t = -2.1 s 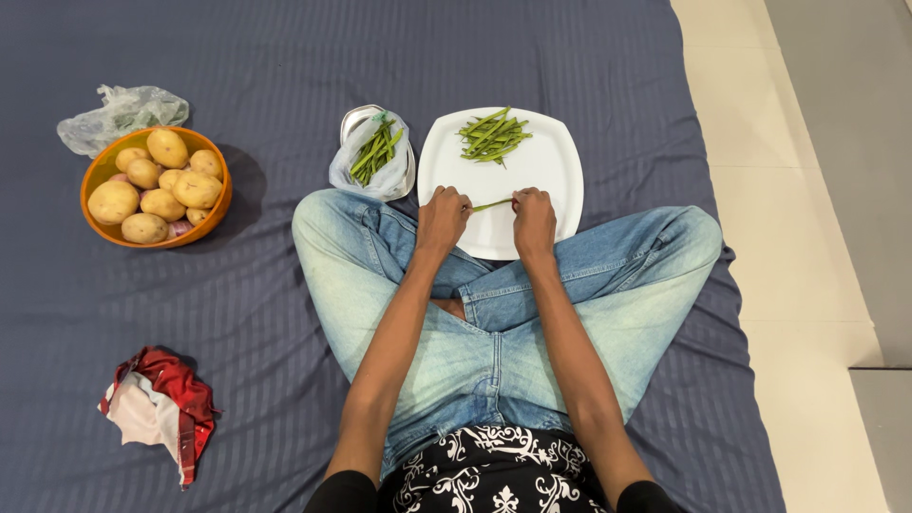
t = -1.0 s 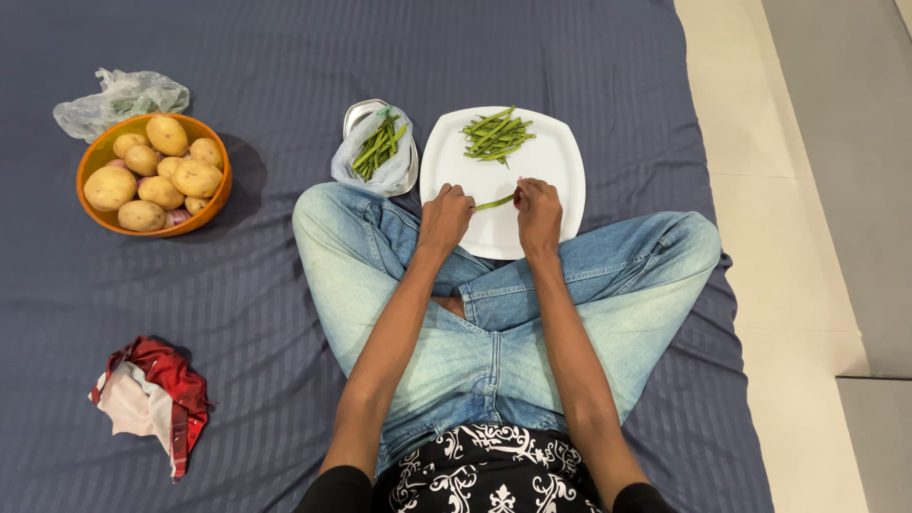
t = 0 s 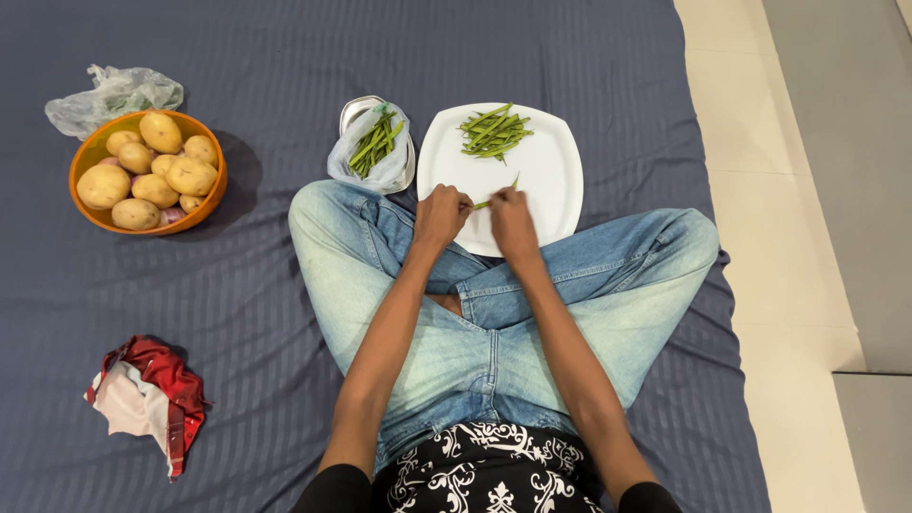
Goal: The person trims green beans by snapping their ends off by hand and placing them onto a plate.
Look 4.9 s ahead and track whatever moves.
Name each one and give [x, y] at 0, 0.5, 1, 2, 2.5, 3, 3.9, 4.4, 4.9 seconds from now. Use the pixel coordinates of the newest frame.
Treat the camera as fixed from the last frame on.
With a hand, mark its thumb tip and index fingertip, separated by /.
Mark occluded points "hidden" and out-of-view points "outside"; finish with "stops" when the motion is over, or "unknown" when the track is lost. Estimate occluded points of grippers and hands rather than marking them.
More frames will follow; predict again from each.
green bean: [487, 204] [489, 201] [489, 200] [512, 198] [493, 204] [493, 202] [514, 193] [492, 204] [490, 206]
right hand: [495, 208]/[491, 200] [506, 199]/[502, 188] [508, 195]/[503, 190] [488, 218]/[483, 215] [517, 201]/[511, 195] [521, 197]/[515, 194] [492, 213]/[480, 207] [516, 200]/[509, 193] [510, 203]/[504, 196]

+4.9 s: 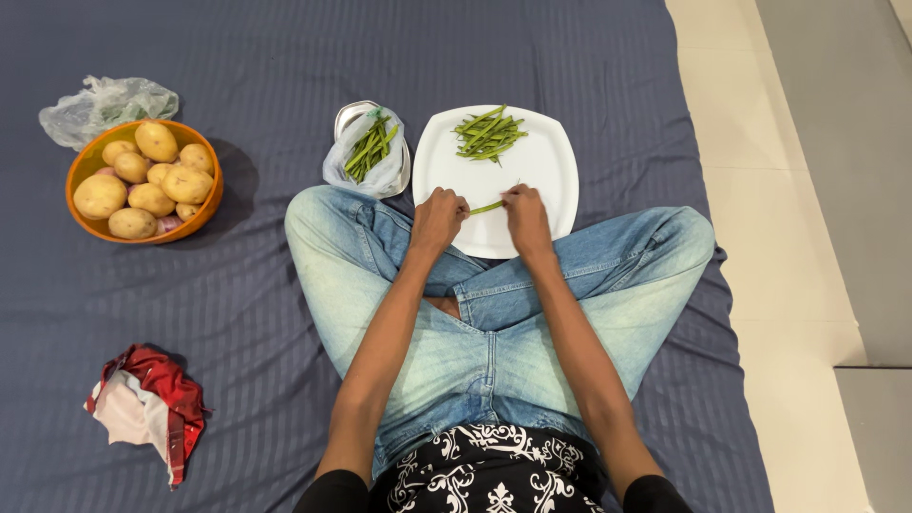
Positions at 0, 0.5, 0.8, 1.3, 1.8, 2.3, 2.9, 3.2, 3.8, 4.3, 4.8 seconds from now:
right hand: [508, 204]/[503, 196] [493, 212]/[487, 206] [508, 206]/[503, 199] [517, 201]/[511, 194] [511, 200]/[506, 193] [491, 210]/[486, 204] [483, 227]/[475, 208] [465, 238]/[491, 200] [468, 234]/[479, 203] [468, 234]/[494, 195] [459, 245]/[479, 205]

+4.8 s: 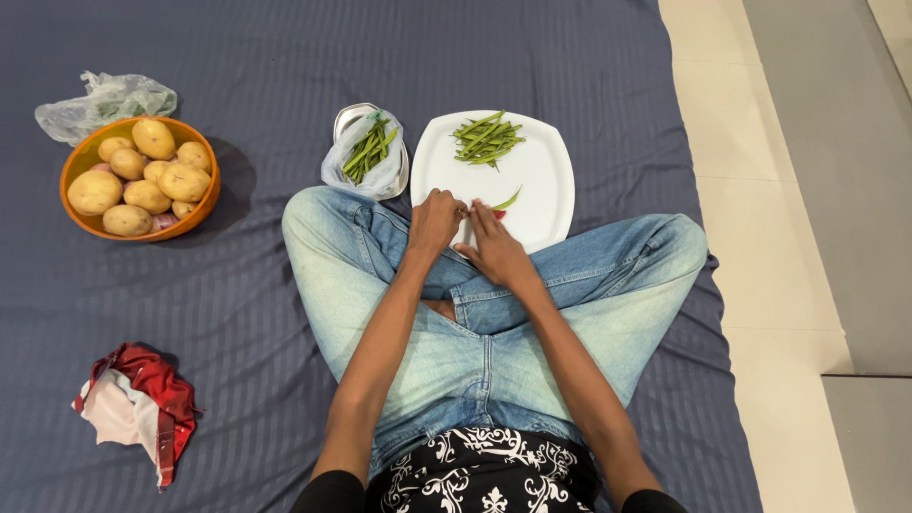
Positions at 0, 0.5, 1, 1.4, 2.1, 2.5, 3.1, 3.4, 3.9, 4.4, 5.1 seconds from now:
small red cloth scrap: [499, 214] [505, 193] [521, 203] [536, 211] [534, 211] [494, 221] [514, 215] [524, 212] hidden hidden [503, 201]
right hand: [455, 246]/[475, 207] [480, 229]/[507, 193] [457, 243]/[470, 207] [488, 225]/[515, 194] [485, 225]/[512, 194] [451, 247]/[470, 212] [497, 229]/[505, 200] [497, 228]/[501, 197] [513, 212]/[522, 178] [514, 220]/[512, 188] [493, 225]/[479, 194]

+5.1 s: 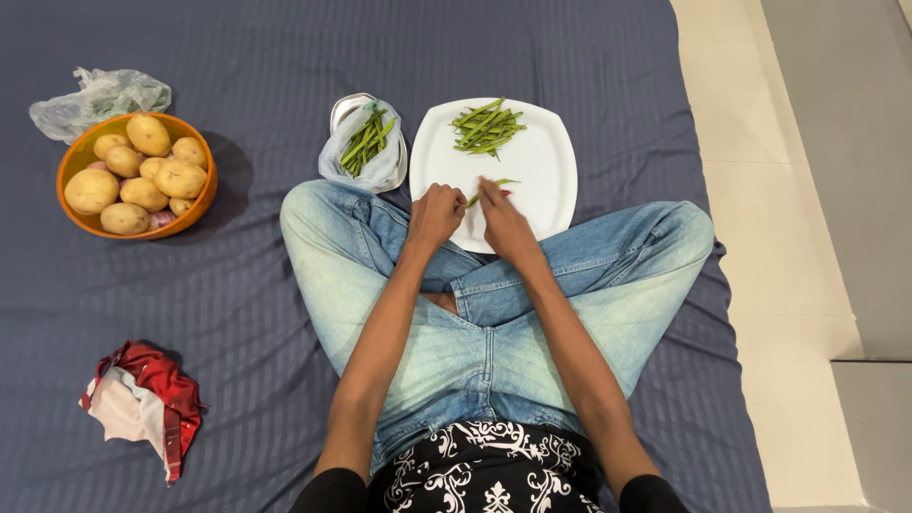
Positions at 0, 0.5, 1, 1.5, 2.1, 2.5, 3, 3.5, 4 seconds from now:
green bean: [497, 182] [493, 187] [494, 189] [474, 168] hidden hidden hidden hidden hidden
left hand: [460, 207]/[460, 203] [456, 203]/[451, 201] [458, 208]/[460, 203] [460, 174]/[454, 178] [452, 113]/[447, 104] [368, 149]/[361, 145] [429, 177]/[439, 164] [471, 204]/[473, 188] [476, 192]/[482, 188]
right hand: [496, 218]/[481, 186] [466, 229]/[470, 197] [472, 231]/[470, 201] [506, 212]/[501, 202] [511, 214]/[513, 197] [521, 210]/[518, 210] [516, 205]/[518, 212] [520, 212]/[517, 201] [506, 209]/[511, 181]

